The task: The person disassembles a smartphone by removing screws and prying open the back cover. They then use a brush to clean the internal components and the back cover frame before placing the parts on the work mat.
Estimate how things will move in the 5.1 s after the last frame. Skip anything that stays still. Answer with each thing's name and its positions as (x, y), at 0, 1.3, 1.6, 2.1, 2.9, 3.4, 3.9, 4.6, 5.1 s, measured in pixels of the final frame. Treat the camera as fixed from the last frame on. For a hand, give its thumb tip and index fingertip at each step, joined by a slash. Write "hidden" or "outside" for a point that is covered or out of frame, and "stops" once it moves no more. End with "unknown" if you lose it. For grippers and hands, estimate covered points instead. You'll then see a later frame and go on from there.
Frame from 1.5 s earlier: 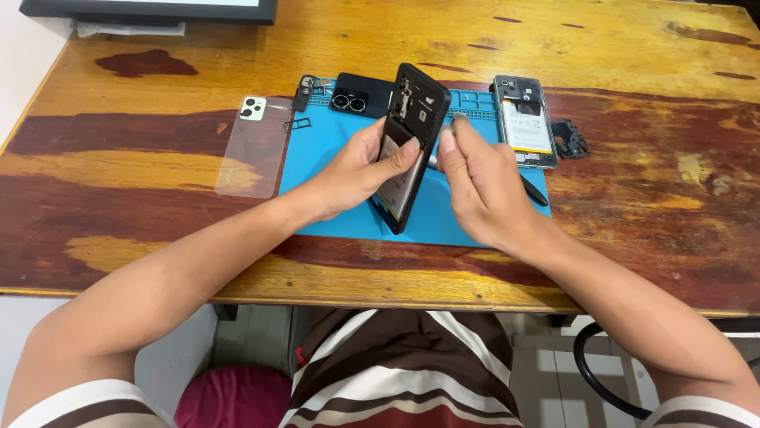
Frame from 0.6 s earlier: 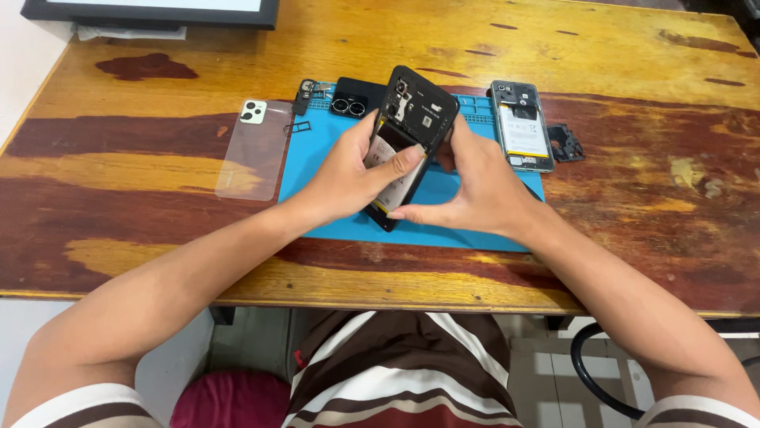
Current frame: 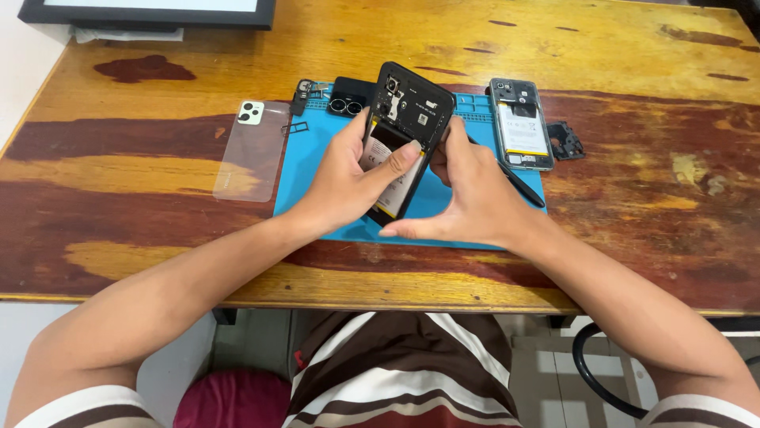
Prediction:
smartphone body with exposed battery: (404, 145) (389, 143) (359, 125) (344, 122) (352, 148) (359, 153) (360, 152) (361, 151) (365, 144)
black phone midframe: (407, 140) (392, 139) (359, 123) (344, 120) (352, 146) (359, 151) (360, 150) (361, 149) (368, 144)
left hand: (414, 151)/(412, 124) (393, 122)/(407, 130) (373, 100)/(381, 104) (356, 95)/(372, 102) (344, 95)/(373, 121) (358, 107)/(376, 140) (356, 104)/(377, 137) (356, 104)/(374, 130) (328, 110)/(365, 111)
right hand: (387, 231)/(423, 118) (382, 262)/(411, 154) (394, 240)/(416, 135) (404, 212)/(402, 170) (396, 216)/(378, 188) (404, 207)/(384, 179) (400, 208)/(392, 187) (393, 220)/(405, 213) (397, 217)/(389, 171)

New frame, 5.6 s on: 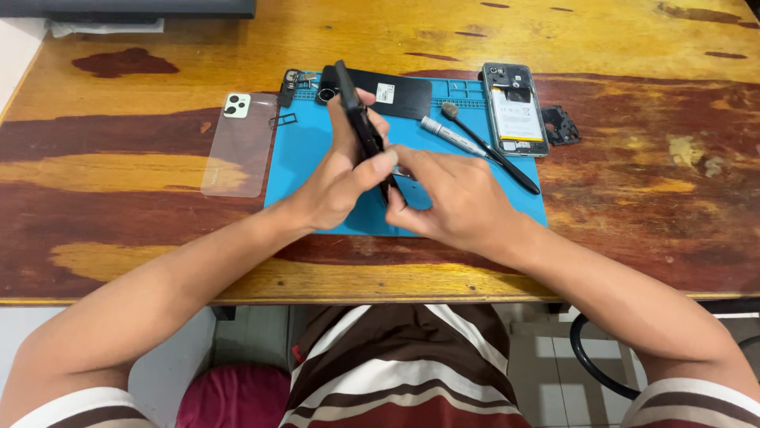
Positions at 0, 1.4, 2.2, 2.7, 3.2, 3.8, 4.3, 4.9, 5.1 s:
smartphone body with exposed battery: (366, 133) (400, 151) (389, 139) (358, 111) (341, 93) (358, 111) stops
black phone midframe: (369, 133) (414, 147) (403, 136) (372, 109) (355, 92) (372, 109) (376, 112) stops
thin metal pry tool: (440, 185) (440, 185) (440, 185) (440, 185) (425, 170) (415, 136) stops
left hand: (384, 160)/(371, 104) (416, 213)/(390, 105) (417, 202)/(389, 108) (393, 154)/(344, 76) (373, 124)/(335, 82) (388, 149)/(352, 86) (389, 152)/(353, 88) (397, 156)/(354, 90) (398, 157)/(354, 92)
right hand: (391, 192)/(390, 150) (418, 164)/(420, 117) (417, 172)/(419, 128) (426, 151)/(423, 136) (420, 178)/(424, 168) (406, 155)/(394, 119) (401, 159)/(392, 124) stops

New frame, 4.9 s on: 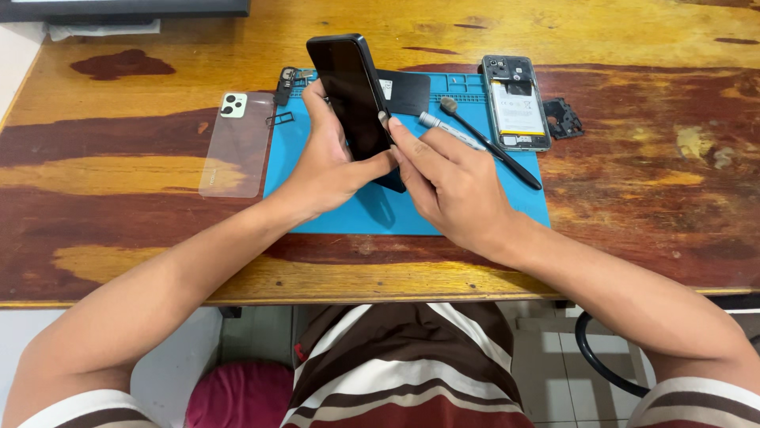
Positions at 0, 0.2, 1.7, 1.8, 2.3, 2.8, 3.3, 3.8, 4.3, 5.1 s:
smartphone body with exposed battery: (355, 111) (356, 111) (348, 107) (348, 107) (342, 98) (349, 104) (341, 106) (344, 114) (350, 115) (351, 121)
black phone midframe: (376, 108) (377, 108) (367, 104) (367, 104) (355, 96) (361, 101) (357, 104) (362, 111) (372, 112) (378, 117)
thin metal pry tool: (393, 138) (395, 137) (389, 145) (392, 144) (418, 152) (415, 153) (405, 156) (383, 147) (375, 145) (388, 136)
left hand: (397, 153)/(352, 87) (398, 153)/(353, 88) (387, 146)/(344, 85) (387, 147)/(346, 87) (374, 131)/(336, 95) (378, 145)/(350, 80) (374, 143)/(338, 81) (383, 149)/(334, 79) (394, 154)/(342, 86) (405, 153)/(344, 100)
right hand: (396, 158)/(389, 120) (398, 156)/(391, 117) (397, 164)/(388, 119) (398, 161)/(394, 116) (401, 171)/(400, 149) (401, 169)/(414, 159) (408, 168)/(407, 159) (395, 151)/(388, 124) (390, 153)/(386, 119) (390, 151)/(392, 109)

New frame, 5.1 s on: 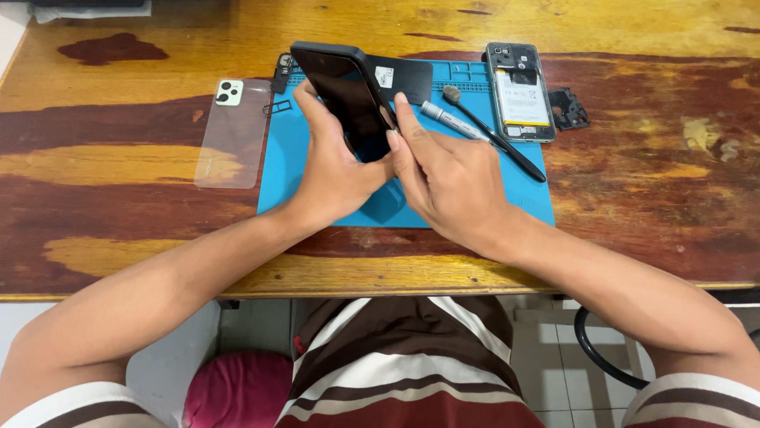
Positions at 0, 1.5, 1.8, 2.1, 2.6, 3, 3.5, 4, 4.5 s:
thin metal pry tool: (391, 125) (382, 115) (379, 113) (381, 106) (381, 112) (382, 112) (382, 107) (380, 107) (427, 123)
left hand: (407, 142)/(344, 87) (405, 143)/(343, 83) (404, 145)/(347, 87) (413, 154)/(356, 97) (408, 145)/(351, 88) (404, 144)/(349, 90) (409, 148)/(353, 87) (410, 149)/(356, 93) (413, 146)/(353, 80)
right hand: (391, 141)/(394, 97) (382, 135)/(384, 84) (381, 131)/(384, 80) (382, 120)/(387, 69) (384, 129)/(387, 74) (385, 133)/(389, 82) (383, 124)/(387, 70) (382, 125)/(385, 72) (395, 124)/(396, 81)

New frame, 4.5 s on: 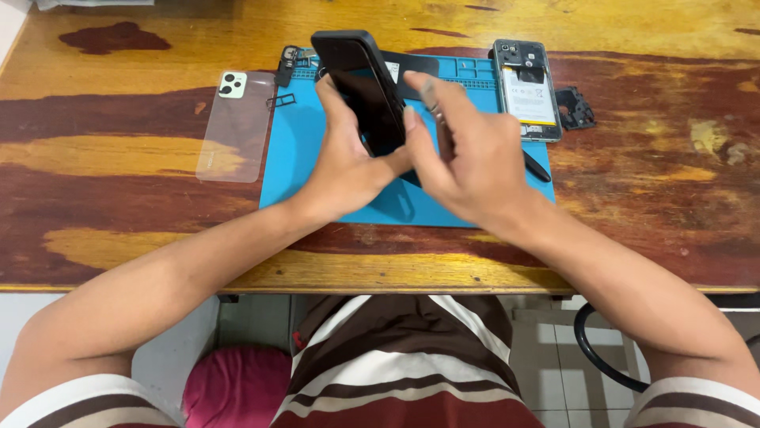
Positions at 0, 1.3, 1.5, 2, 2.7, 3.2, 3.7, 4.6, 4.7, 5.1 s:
smartphone body with exposed battery: (367, 100) (378, 116) (377, 116) (372, 110) (353, 105) (344, 101) (350, 106) (350, 102) (344, 102) (328, 92)
black phone midframe: (392, 97) (406, 105) (408, 102) (404, 96) (431, 89) (462, 99) (445, 138) (452, 131) (449, 126) (438, 110)
thin metal pry tool: (439, 119) (486, 77) (484, 76) (472, 86) (486, 61) (495, 62) (458, 107) (464, 98) (474, 97) (478, 85)
left hand: (423, 143)/(364, 74) (412, 158)/(383, 77) (406, 153)/(385, 78) (403, 144)/(378, 73) (370, 124)/(366, 58) (348, 59)/(366, 68) (394, 104)/(380, 59) (393, 96)/(380, 60) (390, 88)/(375, 62) (371, 65)/(355, 59)
right hand: (408, 120)/(410, 76) (445, 75)/(445, 63) (443, 73)/(444, 58) (434, 86)/(439, 59) (465, 62)/(464, 55) (477, 66)/(474, 71) (436, 111)/(433, 108) (440, 108)/(442, 100) (437, 117)/(444, 103) (441, 147)/(460, 98)

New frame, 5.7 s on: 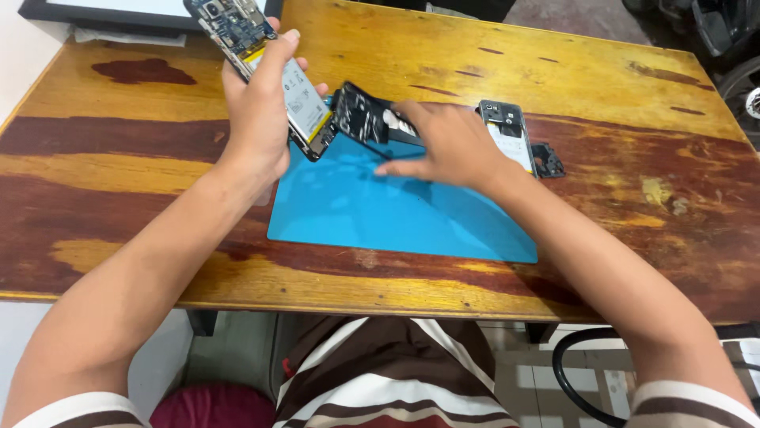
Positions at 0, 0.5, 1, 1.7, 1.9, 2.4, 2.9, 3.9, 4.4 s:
smartphone body with exposed battery: (268, 71) (266, 70) (275, 78) (301, 93) (311, 105) (352, 124) (376, 151) (371, 198) (373, 201)
black phone midframe: (392, 127) (380, 117) (386, 115) (375, 125) stops
thin metal pry tool: (421, 111) (394, 97) (398, 92) (407, 114) (429, 168) (431, 181) (451, 160) (425, 192) (429, 184)
left hand: (290, 40)/(280, 22) (287, 38)/(275, 20) (302, 49)/(292, 30) (295, 42)/(317, 52) (267, 47)/(323, 68) (361, 99)/(353, 82) (392, 167)/(380, 122) (331, 232)/(341, 164) (328, 237)/(342, 168)
right hand: (380, 177)/(398, 111) (376, 146)/(393, 95) (392, 139)/(398, 91) (394, 138)/(404, 127) (421, 187)/(426, 179) (426, 201)/(420, 191) (443, 171)/(440, 159) (421, 239)/(406, 176) (416, 224)/(411, 171)

